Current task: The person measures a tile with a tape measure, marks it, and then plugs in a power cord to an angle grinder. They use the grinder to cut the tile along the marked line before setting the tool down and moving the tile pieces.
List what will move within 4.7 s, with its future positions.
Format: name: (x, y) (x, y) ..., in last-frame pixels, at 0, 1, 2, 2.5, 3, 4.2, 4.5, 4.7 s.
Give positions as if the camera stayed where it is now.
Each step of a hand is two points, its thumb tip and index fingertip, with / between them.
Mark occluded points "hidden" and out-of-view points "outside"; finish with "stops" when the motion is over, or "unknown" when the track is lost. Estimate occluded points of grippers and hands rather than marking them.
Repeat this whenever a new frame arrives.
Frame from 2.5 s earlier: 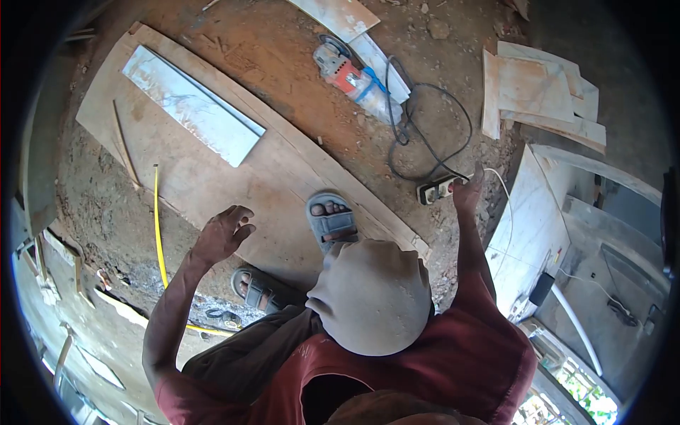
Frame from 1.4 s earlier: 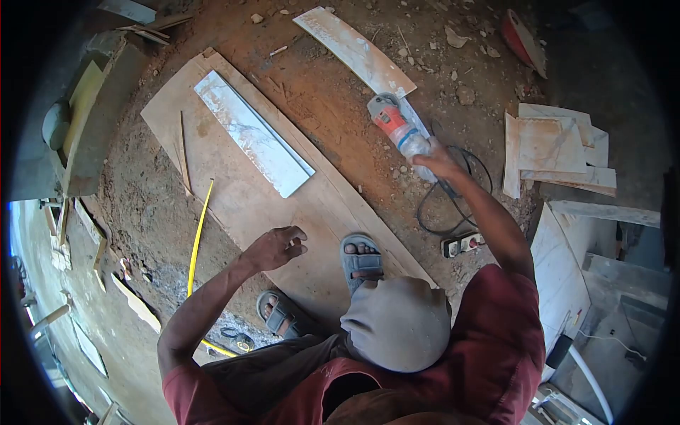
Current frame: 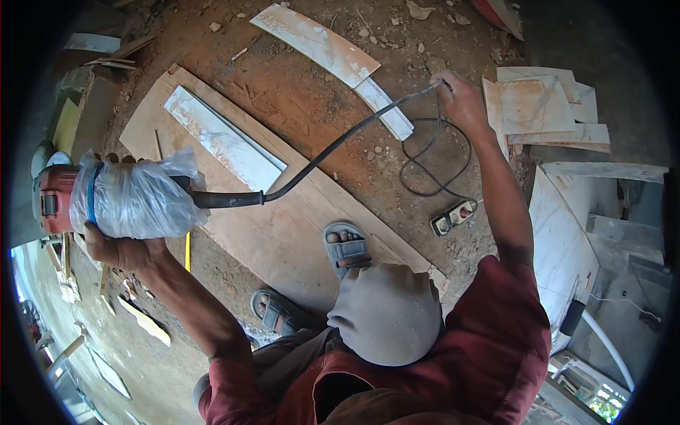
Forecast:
red angle grinder wrapped in plastic: (112, 199) (183, 153) (213, 153) (240, 140) (228, 153) (216, 147) (229, 154) (232, 166)
black power cord: (409, 99) (428, 163) stops
left hand: (89, 229)/(100, 163) (177, 162)/(176, 122) (227, 172)/(225, 125) (260, 141)/(254, 125) (233, 147)/(232, 131) (227, 157)/(220, 133) (186, 175)/(227, 126) (226, 172)/(240, 142)
right hand: (436, 88)/(437, 80) (417, 147)/(417, 125) (271, 182)/(241, 146) (276, 183)/(273, 120) (310, 149)/(304, 120) (264, 191)/(265, 128) (297, 167)/(255, 188) (283, 200)/(269, 166)

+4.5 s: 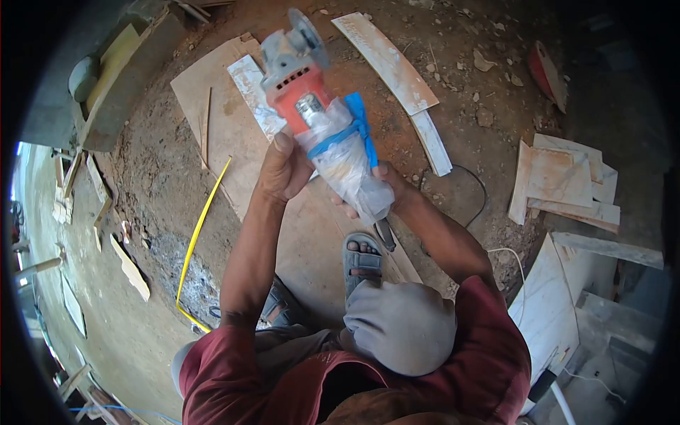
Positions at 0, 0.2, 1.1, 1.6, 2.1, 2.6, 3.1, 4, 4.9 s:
red angle grinder wrapped in plastic: (321, 130) (308, 143) (285, 128) (169, 131) (146, 140) (156, 139) (185, 133) (312, 151) (342, 177)
black power cord: (480, 197) (480, 197) (480, 197) (425, 141) (489, 147) (477, 197) (475, 145) (461, 118) (461, 118)
left hand: (279, 131)/(319, 105) (308, 145)/(319, 125) (283, 126)/(288, 106) (128, 125)/(146, 98) (100, 147)/(112, 119) (115, 138)/(130, 115) (152, 123)/(164, 105) (324, 152)/(320, 132) (340, 164)/(344, 154)
right hand: (382, 165)/(324, 171) (348, 190)/(333, 158) (345, 185)/(325, 141) (431, 156)/(432, 148) (544, 154)/(551, 157) (573, 225)/(574, 230) (552, 139)/(555, 129) (337, 197)/(323, 161) (358, 216)/(347, 182)

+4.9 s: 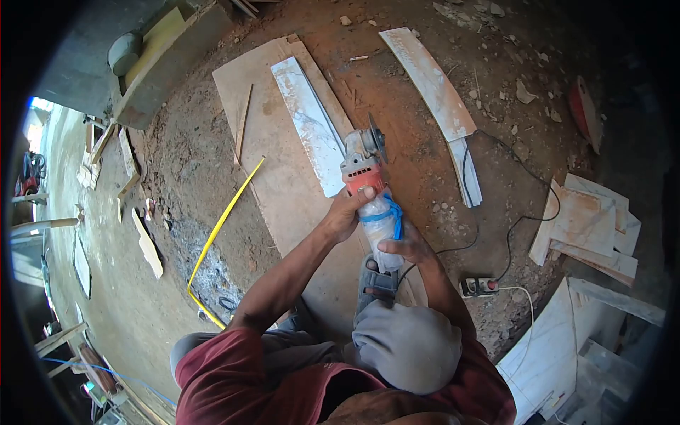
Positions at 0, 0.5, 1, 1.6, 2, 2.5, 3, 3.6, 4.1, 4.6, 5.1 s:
red angle grinder wrapped in plastic: (372, 199) (385, 206) (393, 201) (387, 199) (384, 192) (373, 189) (367, 139) (298, 79) (291, 76) stops
left hand: (372, 187)/(378, 175) (391, 198)/(387, 187) (368, 176)/(395, 181) (362, 175)/(393, 183) (358, 169)/(388, 175) (346, 163)/(381, 167) (328, 133)/(324, 131) (313, 135)/(290, 117) (317, 131)/(296, 111) (315, 132)/(291, 114) (316, 130)/(291, 115)
right hand: (382, 241)/(376, 204) (382, 244)/(378, 219) (394, 234)/(377, 227) (382, 235)/(376, 222) (381, 226)/(374, 216) (370, 220)/(366, 198) (366, 167)/(365, 152) (294, 90)/(295, 83) (285, 88)/(289, 83) stops

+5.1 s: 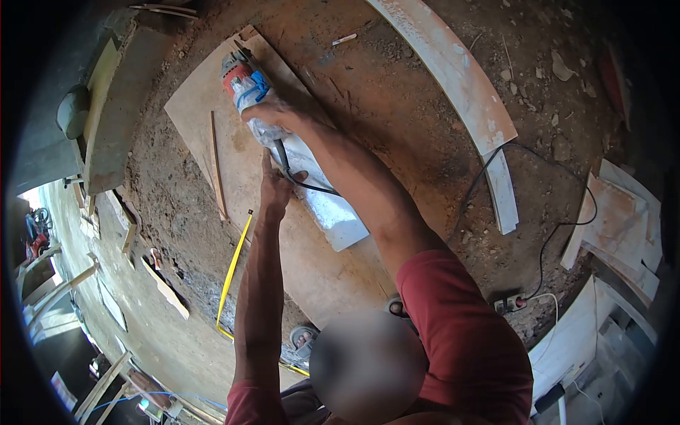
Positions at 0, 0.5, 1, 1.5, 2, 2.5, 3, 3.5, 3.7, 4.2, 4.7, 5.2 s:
red angle grinder wrapped in plastic: (249, 92) (248, 91) (251, 95) (252, 96) (255, 101) (258, 108) (261, 113) (265, 117) (268, 119) (272, 127) (279, 126) (270, 126)
left hand: (305, 173)/(267, 150) (306, 170)/(268, 151) (305, 173)/(269, 147) (302, 172)/(270, 148) (302, 172)/(274, 149) (299, 173)/(275, 150) (295, 175)/(270, 148) (296, 176)/(270, 148) (296, 176)/(270, 149) (293, 173)/(270, 147) (289, 173)/(268, 147) (273, 158)/(261, 129)
right hand: (244, 118)/(255, 98) (246, 114)/(254, 101) (245, 119)/(254, 102) (248, 120)/(257, 103) (252, 126)/(258, 109) (255, 131)/(260, 119) (258, 136)/(264, 126) (264, 140)/(273, 126) (266, 143)/(272, 128) (270, 153)/(274, 138) (279, 151)/(283, 133) (268, 154)/(283, 125)

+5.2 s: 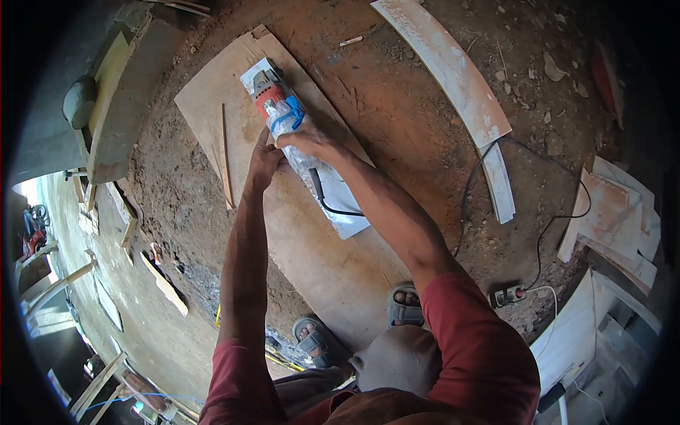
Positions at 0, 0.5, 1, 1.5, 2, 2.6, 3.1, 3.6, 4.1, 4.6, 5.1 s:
red angle grinder wrapped in plastic: (282, 117) (282, 119) (287, 124) (291, 129) (295, 134) (302, 145) (306, 153) (312, 161) (316, 168) (323, 180) (329, 187)
right hand: (279, 142)/(293, 117) (281, 145)/(291, 121) (285, 150)/(291, 126) (289, 154)/(294, 130) (293, 160)/(303, 134) (301, 175)/(306, 148) (305, 178)/(311, 154) (312, 188)/(311, 167) (317, 196)/(317, 172) (325, 209)/(324, 189) (332, 219)/(331, 195)

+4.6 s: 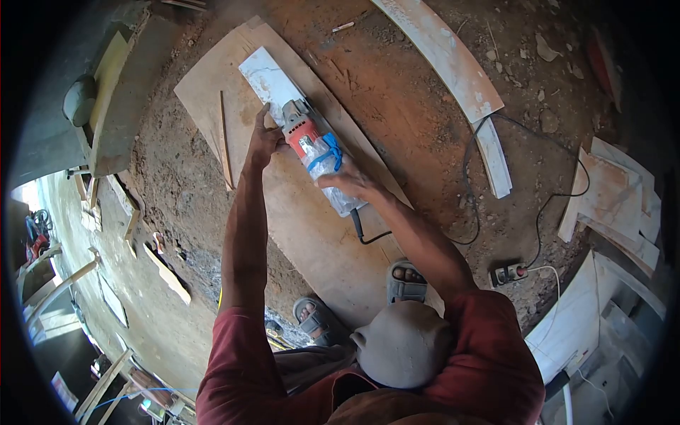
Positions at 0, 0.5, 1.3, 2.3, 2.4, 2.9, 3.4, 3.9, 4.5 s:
red angle grinder wrapped in plastic: (318, 154) (324, 162) (334, 177) (343, 192) (344, 194) (349, 202) (354, 210) (360, 218) (367, 230)
left hand: (282, 127)/(268, 103) (286, 124)/(267, 105) (288, 123)/(268, 104) (299, 122)/(282, 105) (304, 123)/(281, 104) stops
right hand: (320, 182)/(319, 164) (327, 191)/(326, 170) (339, 207)/(337, 187) (347, 222)/(346, 194) (348, 224)/(346, 198) (355, 233)/(352, 213) (360, 241)/(359, 212) (365, 248)/(365, 217) (371, 262)/(372, 228)

